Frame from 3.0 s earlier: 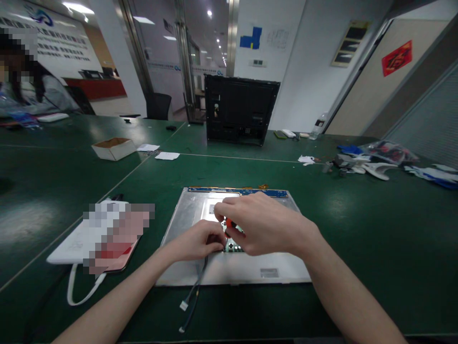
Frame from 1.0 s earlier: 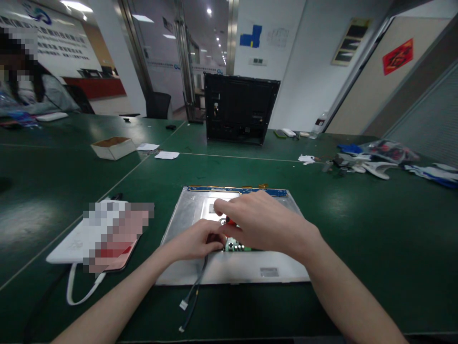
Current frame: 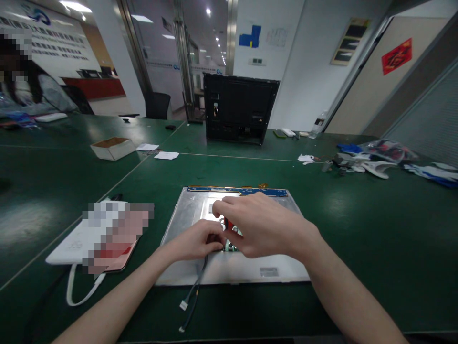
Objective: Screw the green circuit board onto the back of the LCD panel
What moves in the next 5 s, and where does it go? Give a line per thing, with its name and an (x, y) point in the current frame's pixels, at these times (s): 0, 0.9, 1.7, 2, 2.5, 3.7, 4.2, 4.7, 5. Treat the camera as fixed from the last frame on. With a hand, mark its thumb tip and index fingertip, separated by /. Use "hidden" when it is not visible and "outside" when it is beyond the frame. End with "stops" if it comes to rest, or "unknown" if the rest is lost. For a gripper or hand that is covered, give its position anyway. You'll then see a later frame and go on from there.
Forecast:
right hand: (227, 234)/(221, 224) (224, 228)/(223, 223) (227, 235)/(223, 224) (226, 231)/(219, 221) (228, 235)/(219, 221) (226, 226)/(218, 213) (224, 227)/(216, 212) (224, 229)/(217, 215) (229, 239)/(221, 226)

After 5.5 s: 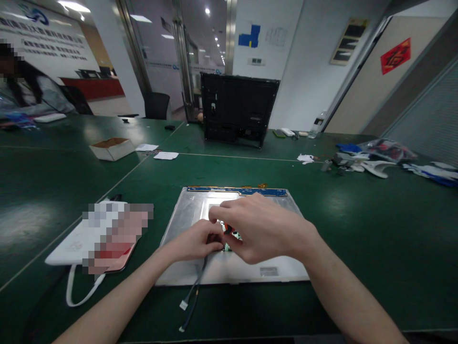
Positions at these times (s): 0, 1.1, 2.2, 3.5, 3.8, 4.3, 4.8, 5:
red and black screwdriver: (228, 228) (228, 224) (227, 226) (227, 225) (230, 221) (228, 224) (227, 224) (230, 219)
right hand: (229, 239)/(222, 230) (222, 226)/(225, 222) (225, 236)/(216, 220) (228, 235)/(216, 220) (223, 226)/(224, 218) (224, 231)/(220, 216) (226, 234)/(221, 221) (221, 222)/(227, 216)

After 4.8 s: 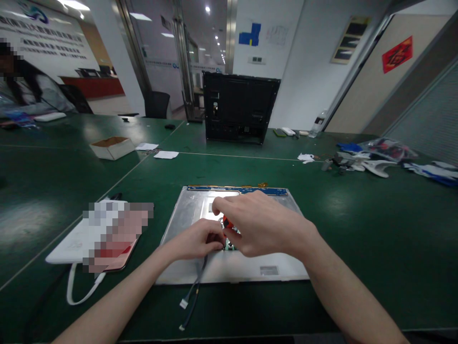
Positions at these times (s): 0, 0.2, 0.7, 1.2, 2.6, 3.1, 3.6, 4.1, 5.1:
right hand: (227, 233)/(221, 220) (221, 222)/(227, 215) (221, 228)/(222, 217) (222, 233)/(219, 220) (223, 225)/(219, 215) (222, 223)/(224, 217) (222, 228)/(218, 215) (226, 236)/(216, 220) (223, 224)/(223, 217)

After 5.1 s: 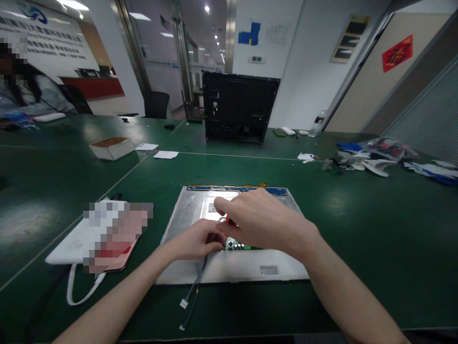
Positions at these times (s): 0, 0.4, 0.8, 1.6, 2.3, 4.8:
right hand: (223, 224)/(223, 217) (224, 231)/(221, 218) (224, 228)/(222, 219) (225, 233)/(218, 218) (223, 227)/(223, 219) (226, 235)/(223, 226)

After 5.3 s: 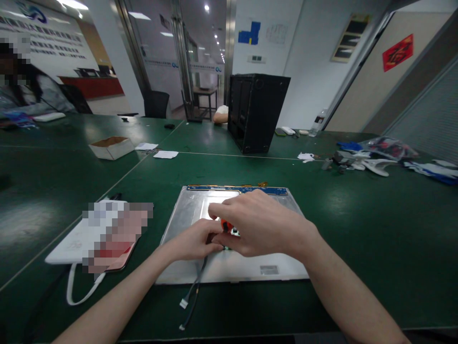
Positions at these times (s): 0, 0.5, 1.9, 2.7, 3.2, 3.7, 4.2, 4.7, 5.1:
right hand: (223, 235)/(222, 226) (222, 232)/(222, 225) (224, 231)/(224, 225) (222, 226)/(224, 222) (223, 227)/(224, 223) (223, 227)/(223, 221) (223, 222)/(226, 219) stops

